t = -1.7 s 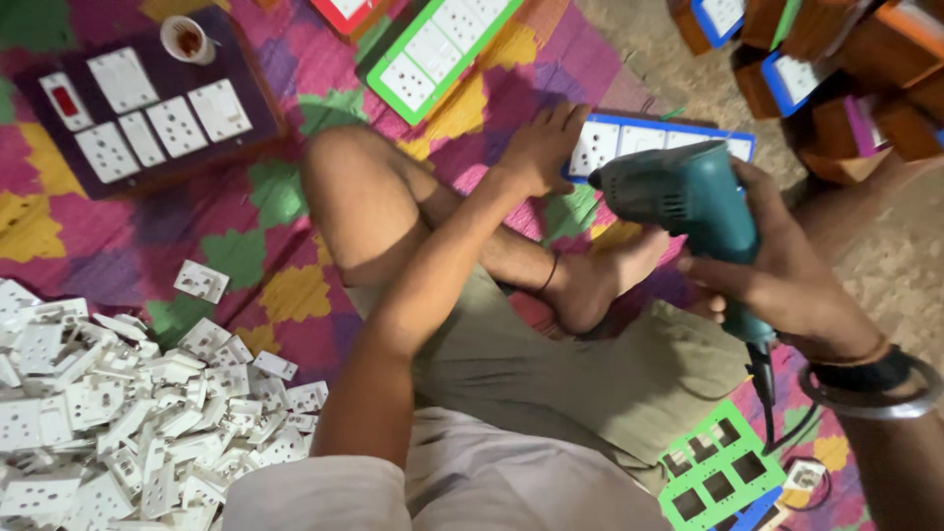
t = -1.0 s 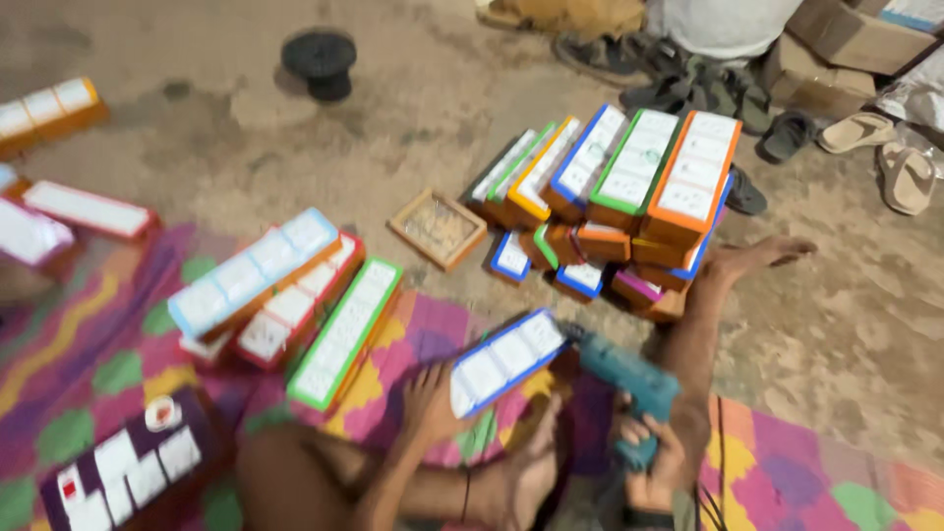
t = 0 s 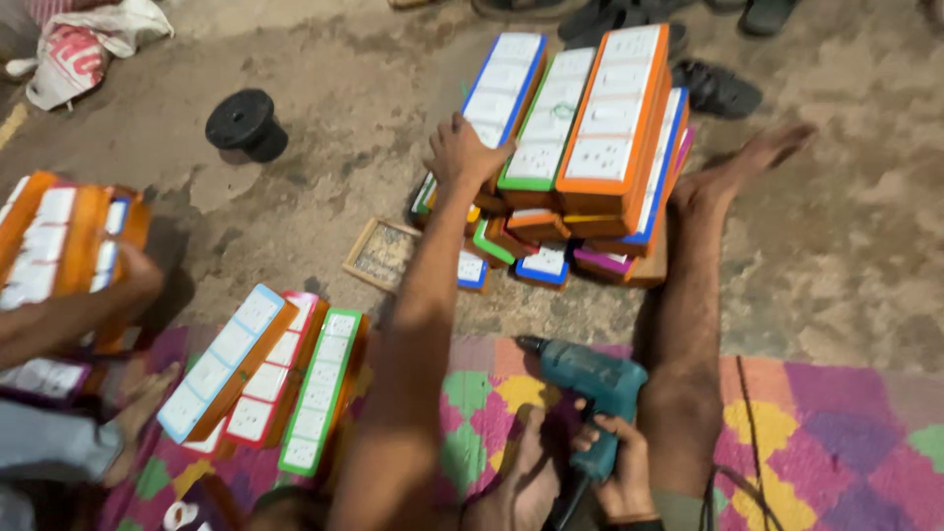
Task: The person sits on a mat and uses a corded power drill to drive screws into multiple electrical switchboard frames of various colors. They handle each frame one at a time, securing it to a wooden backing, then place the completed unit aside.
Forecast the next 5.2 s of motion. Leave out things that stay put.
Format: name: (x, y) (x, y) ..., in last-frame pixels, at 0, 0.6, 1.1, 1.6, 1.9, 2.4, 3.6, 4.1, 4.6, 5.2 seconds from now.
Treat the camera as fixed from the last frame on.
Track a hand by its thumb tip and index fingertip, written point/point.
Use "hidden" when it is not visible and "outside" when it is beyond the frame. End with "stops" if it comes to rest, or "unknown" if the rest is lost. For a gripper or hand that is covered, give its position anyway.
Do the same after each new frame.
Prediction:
teal corded power drill: (594, 386) (598, 360) (596, 383) (581, 382) (588, 425) (524, 464) hidden (534, 429) (518, 432) (526, 423)
dark blue framed switchboard: (500, 91) (440, 150) (440, 150) (440, 150) hidden hidden hidden hidden hidden hidden
light blue framed switchboard: (226, 364) (226, 364) (219, 367) (262, 369) (427, 431) (454, 433) (502, 417) (465, 421) stops
left hand: (519, 144)/(460, 116) (413, 251)/(368, 222) (249, 381)/(188, 356) (302, 392)/(253, 355) (452, 457)/(414, 402) (486, 456)/(439, 402) (547, 429)/(500, 378) (499, 442)/(451, 391) stops
right hand: (600, 421)/(589, 401) (622, 379)/(595, 363) (622, 426)/(590, 401) (602, 417)/(589, 392) (592, 485)/(592, 442) (529, 529)/(534, 447) (435, 493)/(438, 440) (548, 486)/(544, 427) (529, 489)/(529, 422) (536, 475)/(539, 424)

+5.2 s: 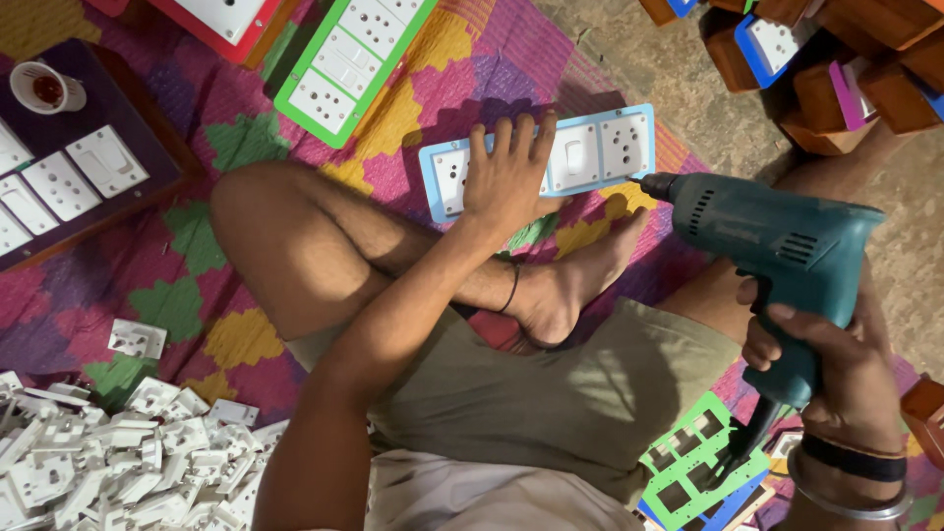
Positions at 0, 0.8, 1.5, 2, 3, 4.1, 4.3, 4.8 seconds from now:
teal corded power drill: (782, 248) (767, 222) (759, 209) (790, 122) (788, 104) (785, 104) (801, 105) (722, 129)
light blue framed switchboard: (540, 162) (543, 165) (544, 155) (547, 157) (547, 153) (561, 157) (567, 153) (601, 149)
left hand: (558, 205)/(548, 112) (563, 206)/(549, 118) (557, 201)/(553, 105) (564, 198)/(549, 119) (568, 195)/(552, 106) (552, 206)/(545, 97) (510, 204)/(500, 113) (520, 204)/(510, 115)
right hand: (780, 312)/(794, 256) (761, 295)/(791, 208) (755, 279)/(772, 181) (782, 182)/(823, 71) (785, 166)/(811, 74) (780, 158)/(809, 59) (795, 169)/(836, 58) (726, 201)/(755, 65)

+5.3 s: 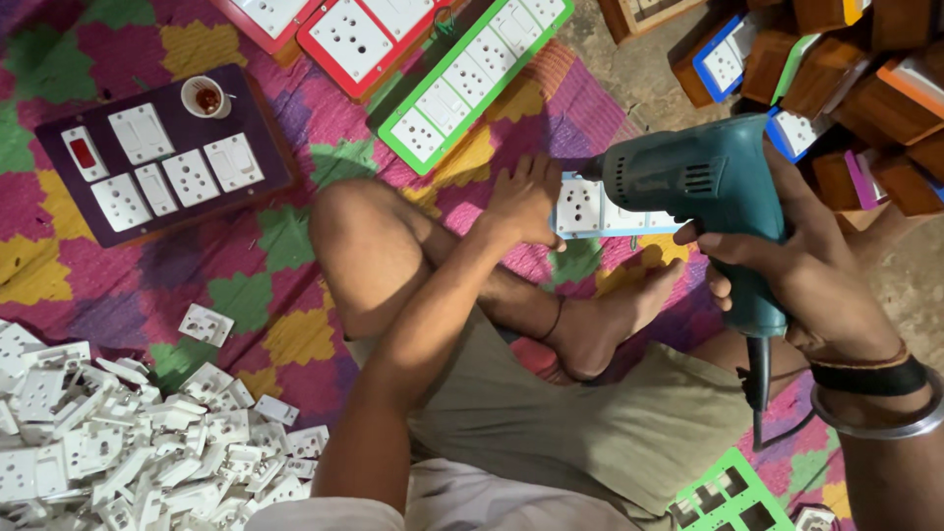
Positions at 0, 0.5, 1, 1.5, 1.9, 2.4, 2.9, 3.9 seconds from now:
teal corded power drill: (708, 184) (696, 180) (704, 178) (703, 179) (691, 172) (669, 171) (715, 268) (704, 284)
light blue framed switchboard: (627, 217) (627, 216) (629, 216) (629, 218) (629, 216) (634, 210) (645, 192) (645, 198)
right hand: (710, 242)/(738, 128) (703, 242)/(721, 138) (707, 239)/(730, 137) (711, 239)/(735, 132) (698, 237)/(721, 127) (681, 235)/(691, 131) (721, 339)/(736, 256) (704, 345)/(732, 252)

